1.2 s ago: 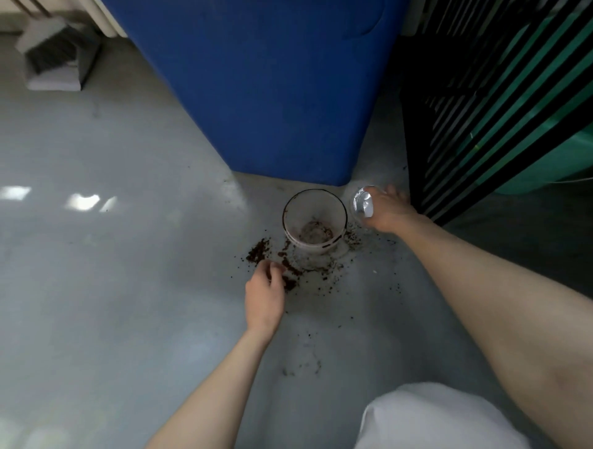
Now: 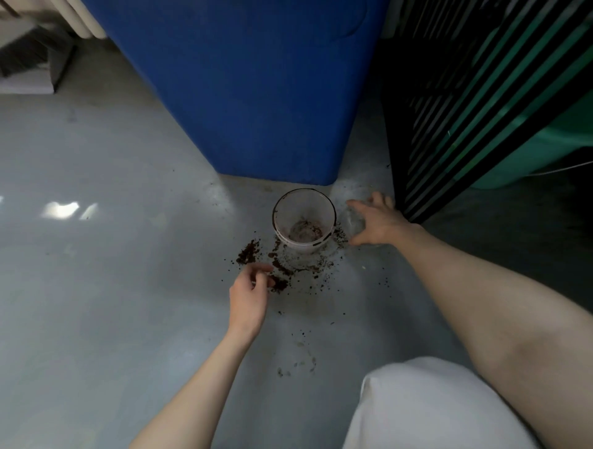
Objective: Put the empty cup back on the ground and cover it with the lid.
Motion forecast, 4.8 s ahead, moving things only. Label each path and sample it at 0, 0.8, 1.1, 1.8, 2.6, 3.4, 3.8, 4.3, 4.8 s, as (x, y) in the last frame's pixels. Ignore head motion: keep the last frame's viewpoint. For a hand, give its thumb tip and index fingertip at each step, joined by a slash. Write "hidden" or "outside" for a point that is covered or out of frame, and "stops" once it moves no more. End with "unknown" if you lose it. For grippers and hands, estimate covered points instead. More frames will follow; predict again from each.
clear plastic cup: (304, 224) (301, 225) (299, 220) (271, 201) (265, 209) (259, 211) (260, 208) (258, 209) (265, 191)
clear round plastic lid: (353, 222) (329, 198) (330, 202) (312, 189) (286, 204) (276, 205) (278, 203) (276, 204) (279, 183)
left hand: (257, 274)/(271, 269) (318, 254)/(278, 220) (319, 247)/(285, 215) (261, 234)/(259, 171) (261, 248)/(260, 183) (257, 248)/(260, 182) (260, 245)/(262, 180) (259, 245)/(264, 181) (262, 232)/(260, 169)
right hand: (349, 245)/(350, 200) (317, 225)/(321, 172) (316, 227)/(323, 175) (281, 192)/(312, 147) (257, 215)/(283, 159) (252, 222)/(272, 161) (254, 221)/(273, 155) (255, 230)/(264, 157) (273, 171)/(301, 122)

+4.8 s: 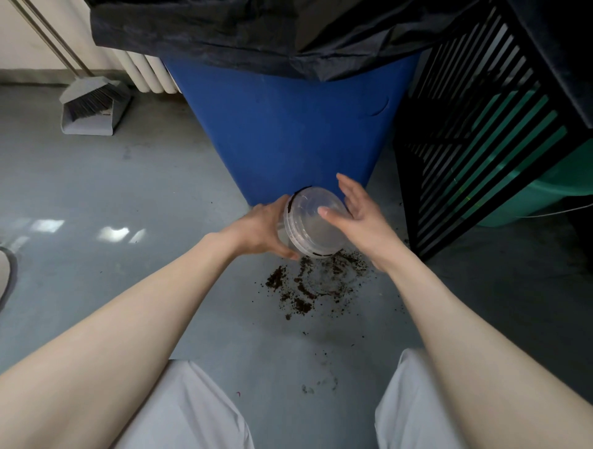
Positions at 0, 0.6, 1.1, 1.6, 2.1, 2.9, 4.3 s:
clear plastic cup: (301, 225) (307, 225) (325, 232) (327, 235) (322, 237) (322, 237) (330, 238)
clear round plastic lid: (318, 220) (323, 220) (328, 222) (328, 227) (322, 228) (322, 229) (332, 229)
left hand: (299, 259)/(297, 207) (306, 260)/(306, 206) (296, 241)/(304, 219) (314, 228)/(297, 226) (304, 223)/(294, 226) (300, 219)/(294, 228) (312, 219)/(305, 228)
right hand: (315, 212)/(335, 174) (331, 216)/(339, 221) (334, 218)/(343, 220) (331, 218)/(345, 226) (342, 210)/(346, 223) (348, 214)/(346, 223) (363, 212)/(358, 223)

